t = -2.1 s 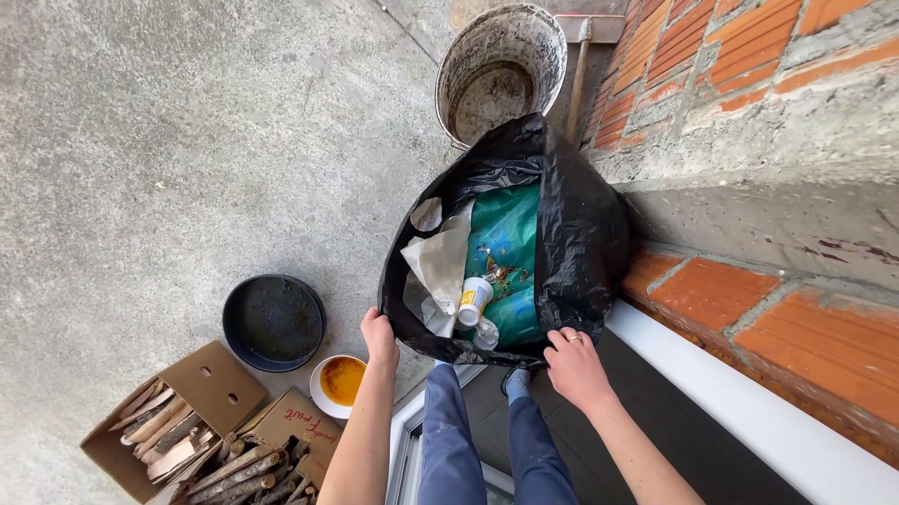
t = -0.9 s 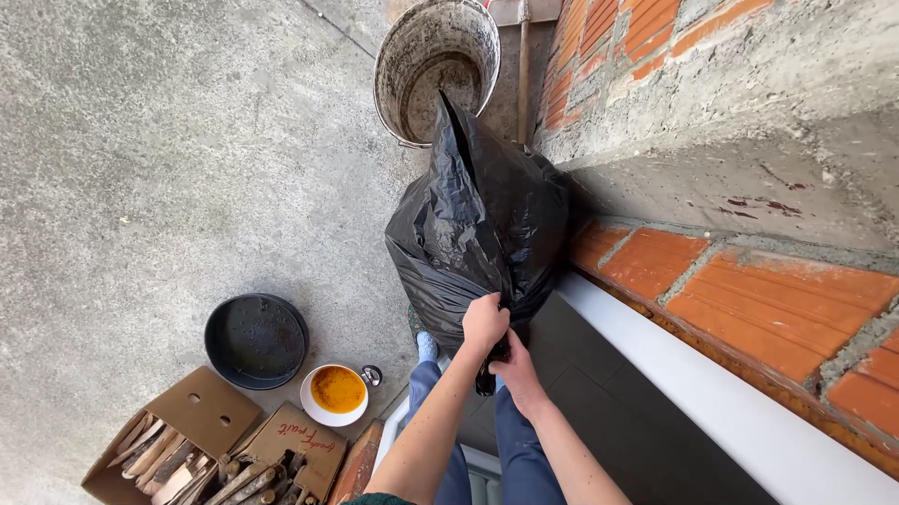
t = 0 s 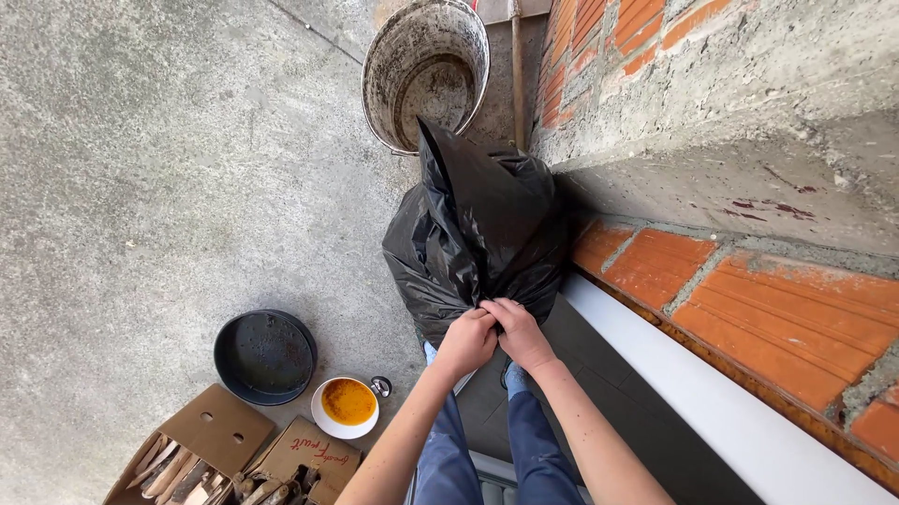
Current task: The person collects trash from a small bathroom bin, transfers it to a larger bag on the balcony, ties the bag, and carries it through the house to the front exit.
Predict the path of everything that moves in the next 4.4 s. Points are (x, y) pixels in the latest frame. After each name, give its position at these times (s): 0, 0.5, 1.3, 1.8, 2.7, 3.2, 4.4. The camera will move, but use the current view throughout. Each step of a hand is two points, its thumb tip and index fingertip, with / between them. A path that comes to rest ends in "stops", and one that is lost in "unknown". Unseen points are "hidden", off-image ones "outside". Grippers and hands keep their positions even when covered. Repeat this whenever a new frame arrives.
large black garbage bag: (475, 238) (482, 244) (475, 241) (471, 241) (470, 248) (455, 339) outside
left hand: (491, 331)/(493, 331) (474, 192)/(419, 142) (483, 322)/(497, 320) (479, 347)/(442, 275) (505, 302)/(479, 307) (483, 366)/(453, 390) outside
right hand: (509, 328)/(478, 303) (506, 330)/(492, 324) (511, 325)/(503, 288) (499, 323)/(495, 312) (470, 332)/(468, 324) (471, 447)/(502, 380) outside

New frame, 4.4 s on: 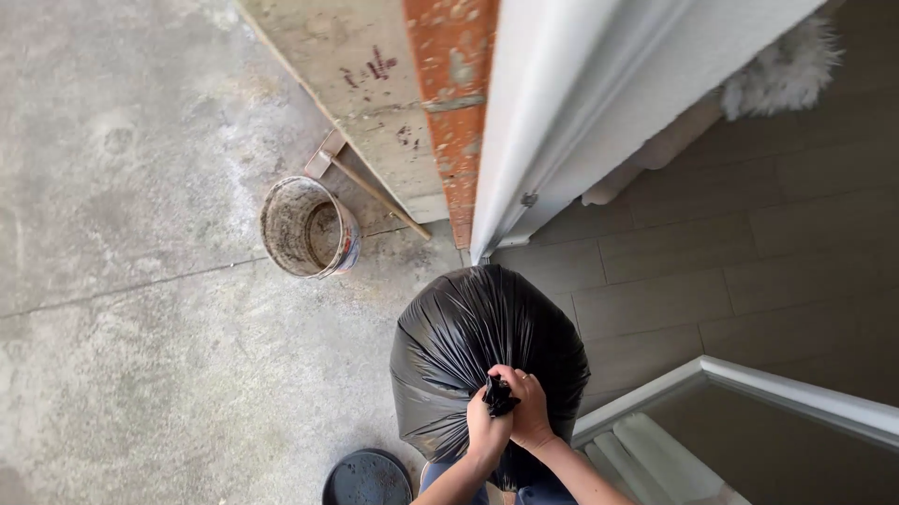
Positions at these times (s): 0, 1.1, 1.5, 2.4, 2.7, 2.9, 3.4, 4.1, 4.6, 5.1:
large black garbage bag: (489, 365) outside outside outside outside outside outside outside outside outside
left hand: (508, 394)/(512, 399) outside outside outside outside outside outside outside outside outside
right hand: (496, 389)/(490, 376) outside outside outside outside outside outside outside outside outside

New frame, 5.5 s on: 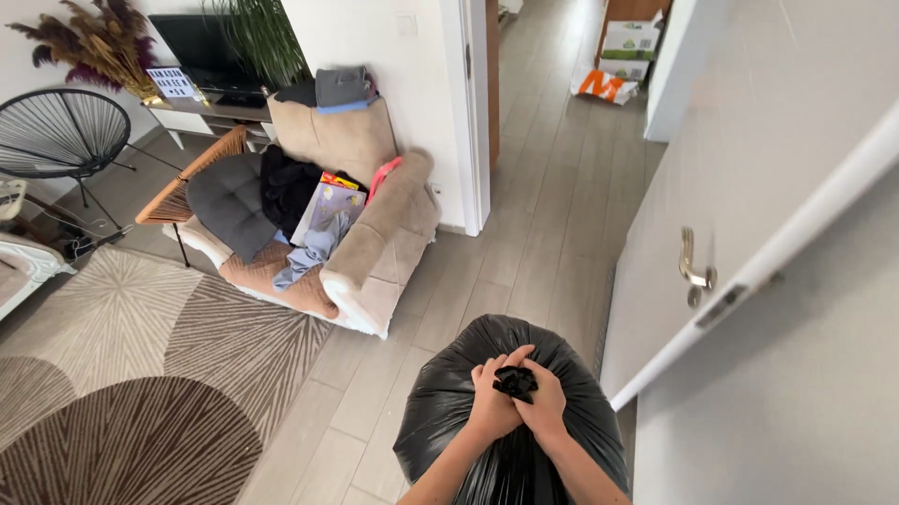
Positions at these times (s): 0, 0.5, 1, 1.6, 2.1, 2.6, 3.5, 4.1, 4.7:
large black garbage bag: (510, 414) (536, 252) (540, 159) (557, 84) (591, 36) outside outside outside outside
left hand: (532, 387)/(532, 351) (552, 230)/(551, 224) (554, 137)/(560, 126) (572, 75)/(575, 65) (599, 23)/(601, 16) outside outside outside outside
right hand: (511, 380)/(510, 383) (537, 234)/(537, 233) (544, 149)/(548, 138) (560, 69)/(566, 63) (589, 30)/(594, 23) outside outside outside outside

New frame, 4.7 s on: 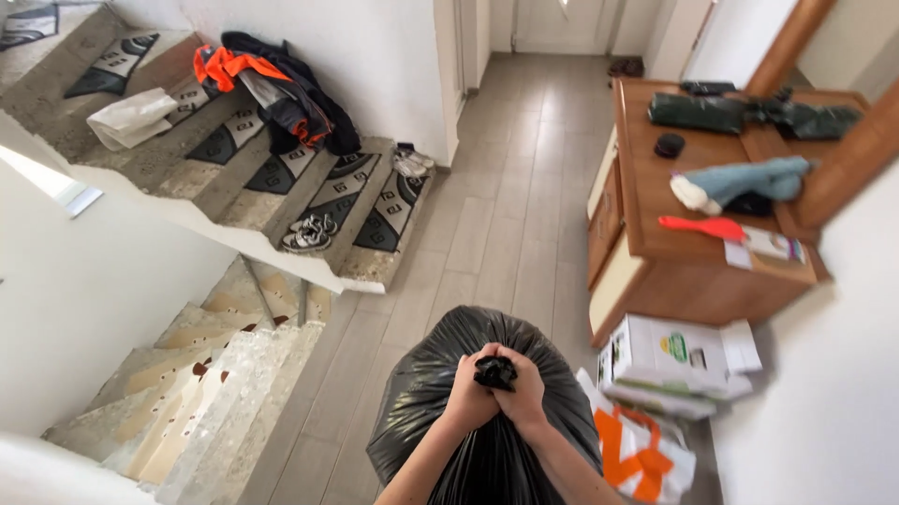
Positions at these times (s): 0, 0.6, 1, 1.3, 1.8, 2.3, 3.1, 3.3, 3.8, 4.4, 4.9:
large black garbage bag: (486, 410) (496, 201) (496, 121) (505, 81) (531, 31) (546, 2) outside outside outside outside outside
left hand: (505, 380)/(508, 364) (508, 182)/(509, 174) (511, 107)/(514, 103) (517, 73)/(522, 69) (541, 25)/(543, 22) outside outside outside outside outside outside
right hand: (481, 368)/(484, 369) (493, 181)/(498, 185) (505, 111)/(503, 112) (511, 72)/(509, 71) (534, 25)/(534, 24) outside outside outside outside outside outside

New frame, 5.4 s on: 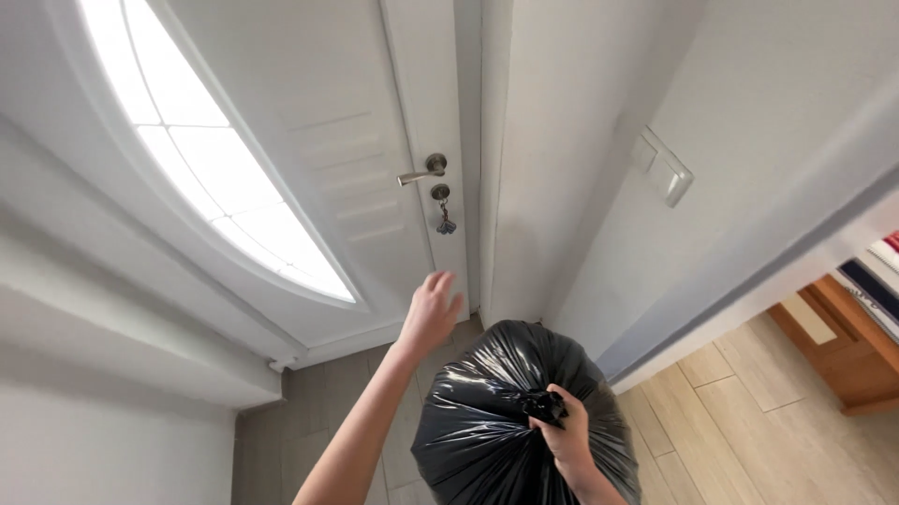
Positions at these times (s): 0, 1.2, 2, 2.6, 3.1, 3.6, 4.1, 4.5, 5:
large black garbage bag: (523, 415) (518, 295) (509, 307) (508, 342) (495, 330) (475, 311) (445, 288) (420, 274) (428, 258)
white door with arched glass pane: (274, 180) (322, 134) (312, 152) (291, 192) (206, 260) stops
left hand: (459, 295)/(452, 274) (432, 164)/(432, 176) (414, 194)/(402, 207) (428, 289)/(429, 282) (446, 309)/(444, 301) (430, 299)/(426, 294) (400, 297)/(399, 295) (384, 293)/(383, 294) (392, 271)/(391, 271)
right hand: (531, 421)/(548, 421) (534, 312)/(540, 313) (525, 311)/(534, 312) (515, 344)/(528, 338) (505, 332)/(514, 329) (487, 319)/(494, 313) (459, 294)/(469, 286) (430, 279)/(438, 269) (433, 264)/(439, 256)

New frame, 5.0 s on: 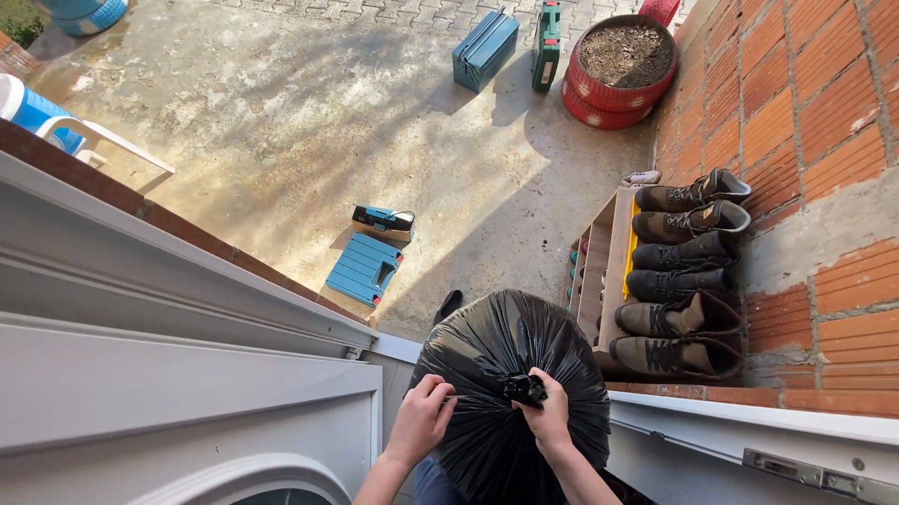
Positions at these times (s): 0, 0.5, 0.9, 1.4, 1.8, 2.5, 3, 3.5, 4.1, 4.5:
large black garbage bag: (511, 393) (508, 335) (498, 290) (511, 242) (519, 211) (537, 181) (564, 178) (585, 187) (591, 180) (591, 180)
left hand: (455, 400)/(453, 395) (457, 346)/(457, 346) (433, 349)/(433, 348) (440, 338)/(441, 336) (424, 319)/(426, 319) (459, 277)/(459, 276) (491, 305)/(490, 303) (508, 322)/(507, 323) (508, 301)/(508, 302) (477, 283)/(477, 283)
right hand: (515, 402)/(528, 402) (541, 391)/(550, 394) (531, 359)/(538, 355) (524, 329)/(537, 322) (539, 287)/(547, 279) (541, 221)/(549, 215) (551, 247)/(557, 242) (590, 258)/(604, 261) (608, 276)/(640, 259) (572, 256)/(578, 244)

